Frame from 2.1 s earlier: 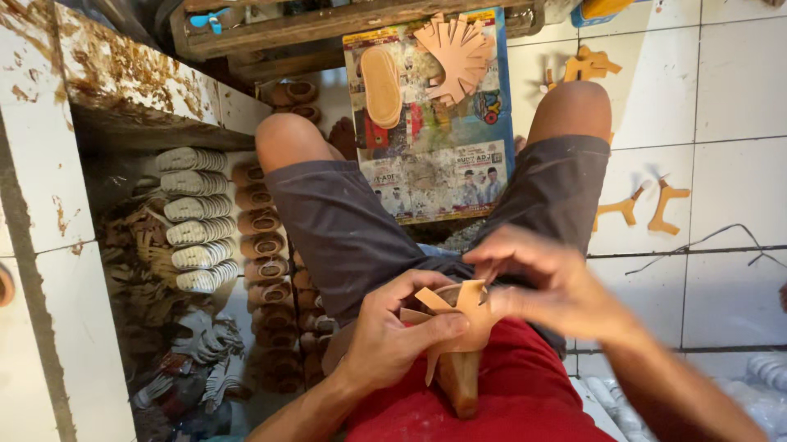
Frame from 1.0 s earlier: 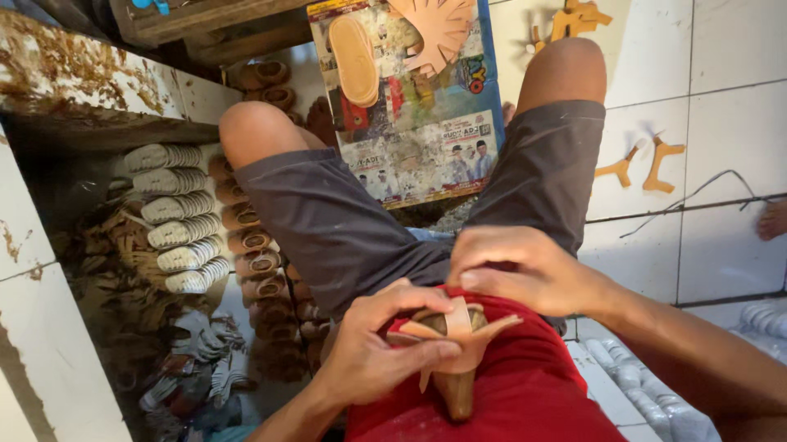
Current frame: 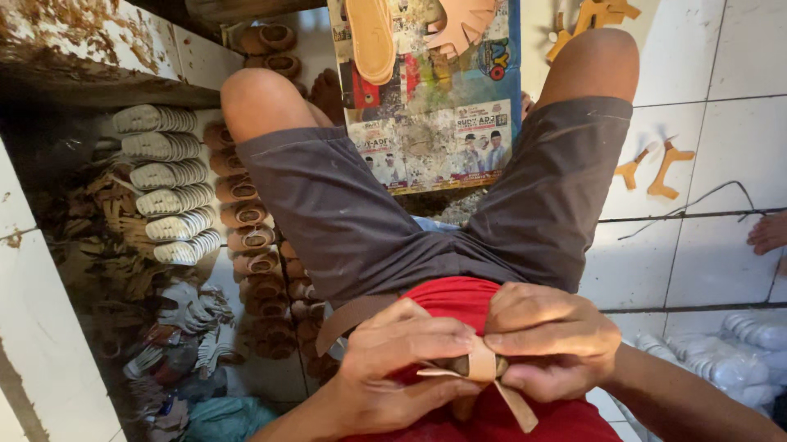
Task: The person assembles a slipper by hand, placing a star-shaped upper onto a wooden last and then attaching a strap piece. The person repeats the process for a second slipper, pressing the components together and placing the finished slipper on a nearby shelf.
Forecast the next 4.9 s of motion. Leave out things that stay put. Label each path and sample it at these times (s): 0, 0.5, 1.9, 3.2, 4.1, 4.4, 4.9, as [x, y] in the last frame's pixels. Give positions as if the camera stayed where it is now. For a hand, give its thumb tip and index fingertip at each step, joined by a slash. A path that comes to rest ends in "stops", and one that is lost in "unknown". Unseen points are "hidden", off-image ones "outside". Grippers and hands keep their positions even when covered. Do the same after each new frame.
wooden last with tan slotted slipper upper: [473, 372] [456, 353] [448, 330] [475, 352] [462, 351] [467, 356] [478, 357]
left hand: [473, 392]/[465, 343] [459, 366]/[441, 307] [435, 319]/[437, 278] [472, 374]/[461, 284] [427, 327]/[439, 318] [432, 322]/[441, 325] [460, 327]/[490, 256]
right hand: [507, 375]/[495, 341] [514, 335]/[475, 302] [500, 306]/[482, 273] [512, 329]/[467, 226] [502, 332]/[519, 218] [505, 347]/[513, 225] [519, 356]/[523, 236]

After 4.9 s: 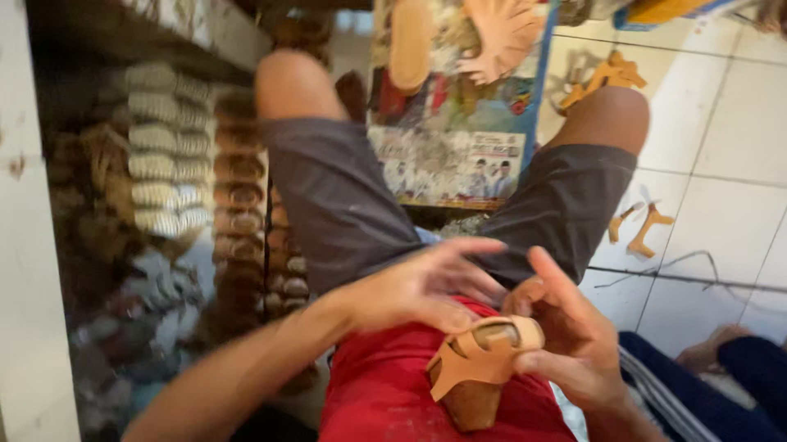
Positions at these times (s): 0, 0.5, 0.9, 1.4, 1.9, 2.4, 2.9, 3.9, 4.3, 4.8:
wooden last with tan slotted slipper upper: [477, 366] [474, 357] [468, 376] [460, 333] [499, 228] [525, 181] [525, 147] [537, 191] [557, 89] [525, 125]
left hand: [467, 332]/[501, 270] [467, 313]/[465, 315] [462, 341]/[479, 328] [446, 309]/[457, 291] [482, 177]/[504, 161] [526, 116]/[550, 102] [476, 69]/[533, 54] [487, 201]/[552, 135] [504, 114]/[517, 51] [478, 149]/[499, 86]
right hand: [517, 370]/[537, 257] [495, 353]/[512, 244] [493, 387]/[542, 265] [483, 325]/[495, 245] [515, 228]/[477, 225] [529, 182]/[485, 186] [496, 228]/[569, 174] [632, 193]/[564, 155] [548, 173]/[593, 100] [550, 159]/[554, 125]

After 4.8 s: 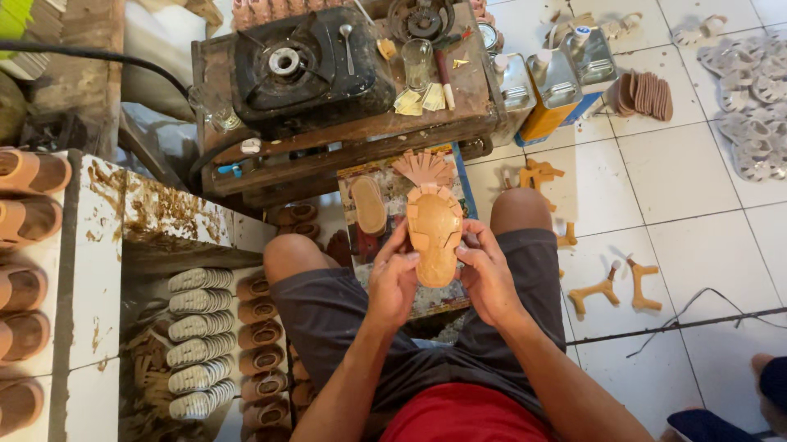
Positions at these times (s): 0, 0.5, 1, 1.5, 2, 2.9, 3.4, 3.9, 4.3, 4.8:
wooden last with tan slotted slipper upper: [434, 235] [425, 239] [436, 260] [438, 245] [435, 248] [429, 253] stops
tan Y-shaped heel strap: [566, 237] [566, 237] [566, 237] [566, 237] [566, 213] [551, 199] [468, 288] [414, 262] [434, 277] [441, 284]
left hand: [412, 258]/[415, 216] [416, 264]/[402, 228] [436, 254]/[433, 228] [446, 250]/[433, 228] [445, 258]/[428, 229] [504, 249]/[494, 221] [465, 324]/[455, 301] [425, 315]/[397, 261] [419, 288]/[428, 283] [434, 299]/[442, 297]
right hand: [462, 250]/[457, 229] [447, 261]/[450, 246] [578, 241]/[578, 235] [547, 227]/[559, 235] [550, 209]/[559, 199] [577, 206]/[564, 204] [503, 258]/[510, 229] [472, 269]/[462, 256] [483, 278]/[476, 242] [455, 306]/[447, 279]

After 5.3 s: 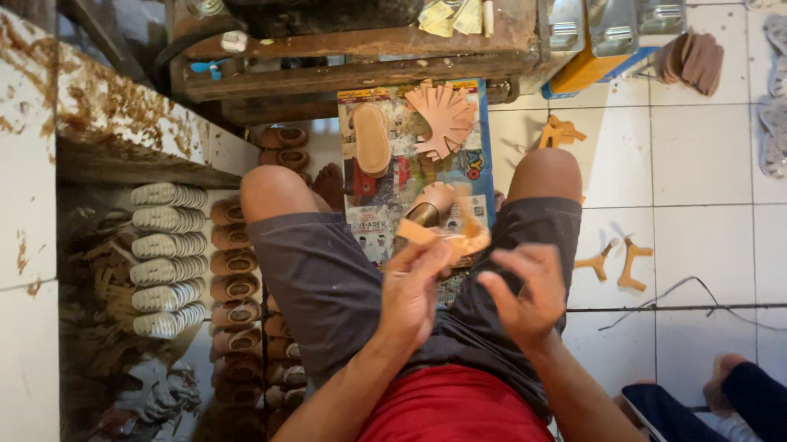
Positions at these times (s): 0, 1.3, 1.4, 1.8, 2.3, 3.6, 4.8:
wooden last with tan slotted slipper upper: [430, 206] [438, 202] [435, 201] [447, 203] [421, 230] [431, 208] [332, 233]
tan Y-shaped heel strap: [448, 241] [510, 231] [495, 225] [492, 217] [470, 240] [474, 220] [317, 217]
left hand: [445, 254]/[450, 244] [439, 201]/[439, 188] [442, 206]/[446, 192] [469, 215]/[461, 196] [447, 266]/[432, 214] [456, 252]/[430, 221] [328, 237]/[320, 223]
right hand: [474, 272]/[495, 246] [501, 234]/[536, 216] [491, 236]/[516, 210] [480, 237]/[502, 202] [457, 278]/[482, 240] [480, 238]/[492, 208] [338, 234]/[332, 227]

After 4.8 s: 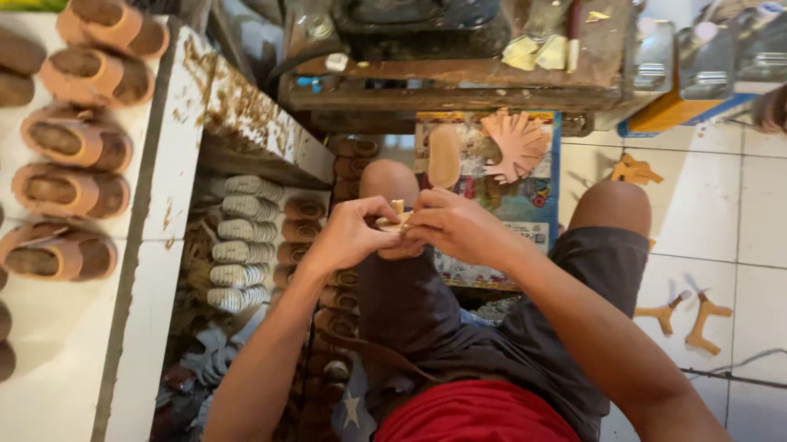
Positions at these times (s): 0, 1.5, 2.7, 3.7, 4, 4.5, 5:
wooden last with tan slotted slipper upper: [400, 236] [405, 235] [405, 238] [418, 253] [423, 260] [423, 262] [438, 226]
tan Y-shaped heel strap: [395, 217] [398, 216] [397, 221] [407, 255] [409, 254] [403, 259] [435, 247]
left hand: [401, 237]/[395, 224] [399, 233]/[399, 222] [399, 242]/[392, 233] [405, 283]/[398, 271] [406, 286]/[399, 267] [408, 291]/[396, 271] [390, 264]/[429, 255]
right hand: [414, 235]/[409, 228] [410, 226]/[413, 219] [412, 233]/[401, 214] [412, 279]/[415, 240] [416, 250]/[407, 233] [419, 242]/[405, 223] [423, 183]/[415, 192]

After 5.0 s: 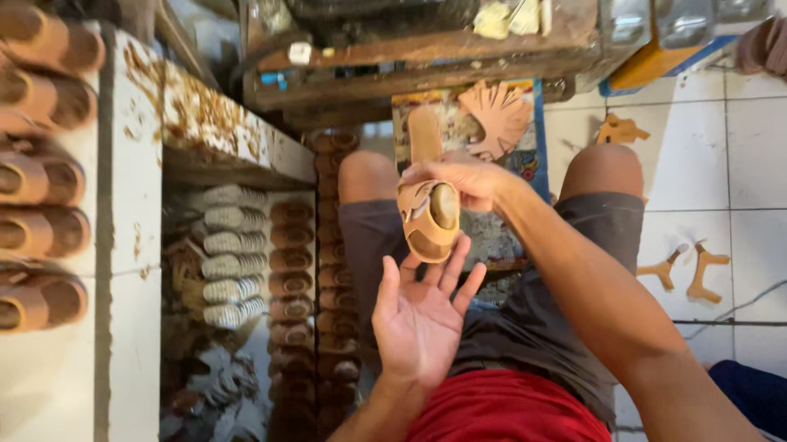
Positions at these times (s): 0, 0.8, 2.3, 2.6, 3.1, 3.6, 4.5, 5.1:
wooden last with tan slotted slipper upper: [429, 215] [449, 231] [384, 247] [398, 216] [477, 164] [485, 159] [495, 328] [499, 337]
tan Y-shaped heel strap: [429, 238] [444, 251] hidden [375, 230] [467, 207] [482, 205] [504, 360] [504, 373]
left hand: [383, 264]/[423, 249] [416, 253]/[462, 240] [386, 268]/[372, 255] [390, 259]/[361, 240] [464, 226]/[432, 154] [476, 207]/[458, 145] [485, 328]/[489, 295] [478, 319]/[498, 300]
right hand: [407, 172]/[401, 182] [426, 195]/[456, 193] [402, 256]/[378, 245] [452, 187]/[445, 163] [504, 197]/[486, 151] [496, 202]/[496, 155] [525, 289]/[490, 278] [536, 297]/[493, 288]

